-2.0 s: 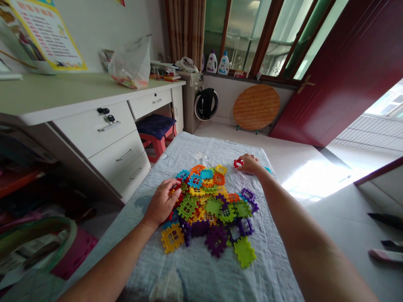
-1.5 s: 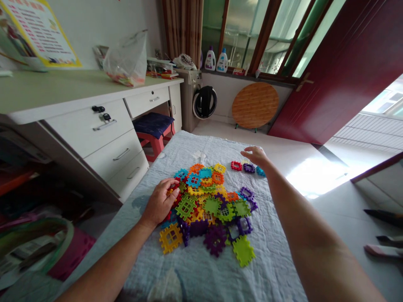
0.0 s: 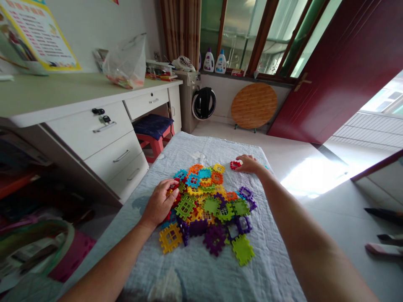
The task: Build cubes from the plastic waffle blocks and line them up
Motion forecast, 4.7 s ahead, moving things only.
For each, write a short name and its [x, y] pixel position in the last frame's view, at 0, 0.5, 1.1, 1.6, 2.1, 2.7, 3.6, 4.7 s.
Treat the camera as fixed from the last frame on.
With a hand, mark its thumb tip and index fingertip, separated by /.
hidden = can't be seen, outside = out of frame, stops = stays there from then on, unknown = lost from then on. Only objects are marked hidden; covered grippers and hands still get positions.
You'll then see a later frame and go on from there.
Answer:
yellow waffle frame block: [218, 169] [218, 169] [216, 172] [216, 182] hidden hidden hidden hidden
right hand: [235, 170]/[236, 160] [234, 168]/[233, 159] [217, 179]/[212, 173] [218, 189]/[209, 184] [225, 189]/[219, 183] [201, 195]/[201, 192] [209, 193]/[208, 195] [219, 186]/[219, 190]

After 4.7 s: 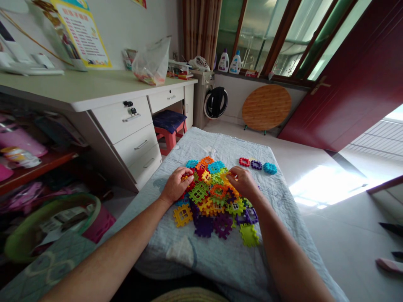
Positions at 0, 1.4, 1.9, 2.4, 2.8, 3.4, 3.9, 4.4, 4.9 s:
yellow waffle frame block: hidden [231, 179] [233, 181] [232, 179] [232, 178] [236, 181] [241, 172] [243, 170] [242, 174]
right hand: [229, 175]/[229, 179] [229, 184]/[227, 174] [236, 186]/[229, 177] [229, 184]/[227, 181] [232, 183]/[229, 177] [233, 184]/[233, 181] [236, 175]/[237, 166] [239, 173]/[240, 165] [238, 178]/[237, 169]

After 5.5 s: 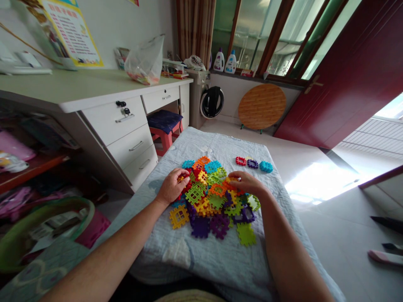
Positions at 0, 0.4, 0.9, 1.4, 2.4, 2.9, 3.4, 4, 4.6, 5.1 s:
yellow waffle frame block: [233, 180] [233, 177] [235, 175] [235, 174] [229, 160] stops
light blue solid waffle block: [212, 167] [212, 167] [212, 167] [212, 167] [212, 167] [212, 167] [212, 167] [222, 169] [223, 185] [223, 184]
right hand: [230, 183]/[227, 180] [231, 182]/[229, 172] [231, 180]/[233, 173] [232, 180]/[234, 177] [234, 153]/[234, 148] [228, 162]/[228, 156] [223, 161]/[223, 152] [219, 177]/[217, 165] [228, 183]/[225, 179] [231, 189]/[219, 181]

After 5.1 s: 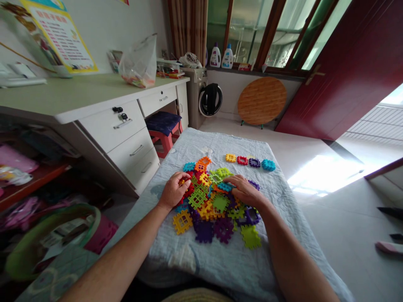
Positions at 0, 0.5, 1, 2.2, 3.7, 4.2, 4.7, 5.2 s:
light blue solid waffle block: [225, 186] [226, 187] [226, 185] [236, 168] [255, 165] [270, 153] [267, 157] [265, 159]
left hand: [189, 181]/[190, 178] [189, 181]/[191, 179] [190, 181]/[191, 179] [193, 177]/[194, 176] [190, 166]/[191, 167] stops
right hand: [233, 191]/[221, 183] [234, 194]/[224, 184] [234, 189]/[224, 179] [239, 174]/[233, 165] [253, 170]/[252, 165] [269, 158]/[268, 149] [267, 162]/[264, 154] [266, 167]/[262, 154]

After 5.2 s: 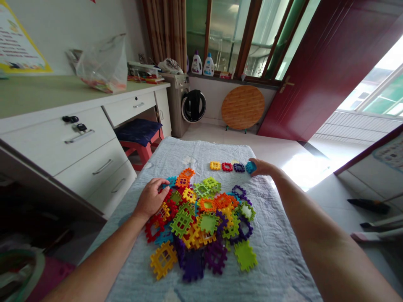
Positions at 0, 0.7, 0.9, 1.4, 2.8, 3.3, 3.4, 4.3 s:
light blue waffle frame block: hidden hidden hidden [231, 192] [242, 189] [243, 190] [241, 190] hidden
purple waffle frame block: [239, 192] [239, 192] [239, 192] [237, 189] [252, 186] [248, 191] [248, 193] [232, 187]
right hand: [252, 175]/[247, 162] [252, 177]/[246, 166] [249, 173]/[244, 160] [235, 194]/[236, 188] [253, 191]/[250, 186] [246, 197]/[245, 188] [247, 199]/[246, 189] [235, 194]/[227, 185]

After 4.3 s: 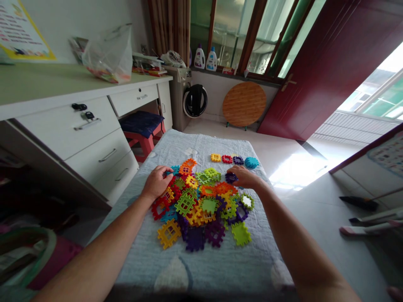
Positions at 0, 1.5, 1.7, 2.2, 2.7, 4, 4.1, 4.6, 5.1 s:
purple waffle frame block: [231, 177] [236, 159] stops
green waffle window block: [184, 205] [184, 205] [184, 205] [184, 205] [184, 205] [184, 205] [184, 205] [190, 197] [193, 200]
left hand: [171, 174]/[172, 172] [172, 174]/[173, 172] [172, 174]/[173, 172] [172, 174]/[173, 172] [172, 174]/[173, 172] [173, 172]/[174, 172] [171, 172]/[173, 170] [194, 209]/[189, 195] [187, 190]/[190, 186]
right hand: [234, 183]/[226, 175] [239, 164]/[233, 154] [239, 165]/[234, 156] [237, 164]/[234, 151] [238, 184]/[236, 177] [244, 180]/[241, 179] stops

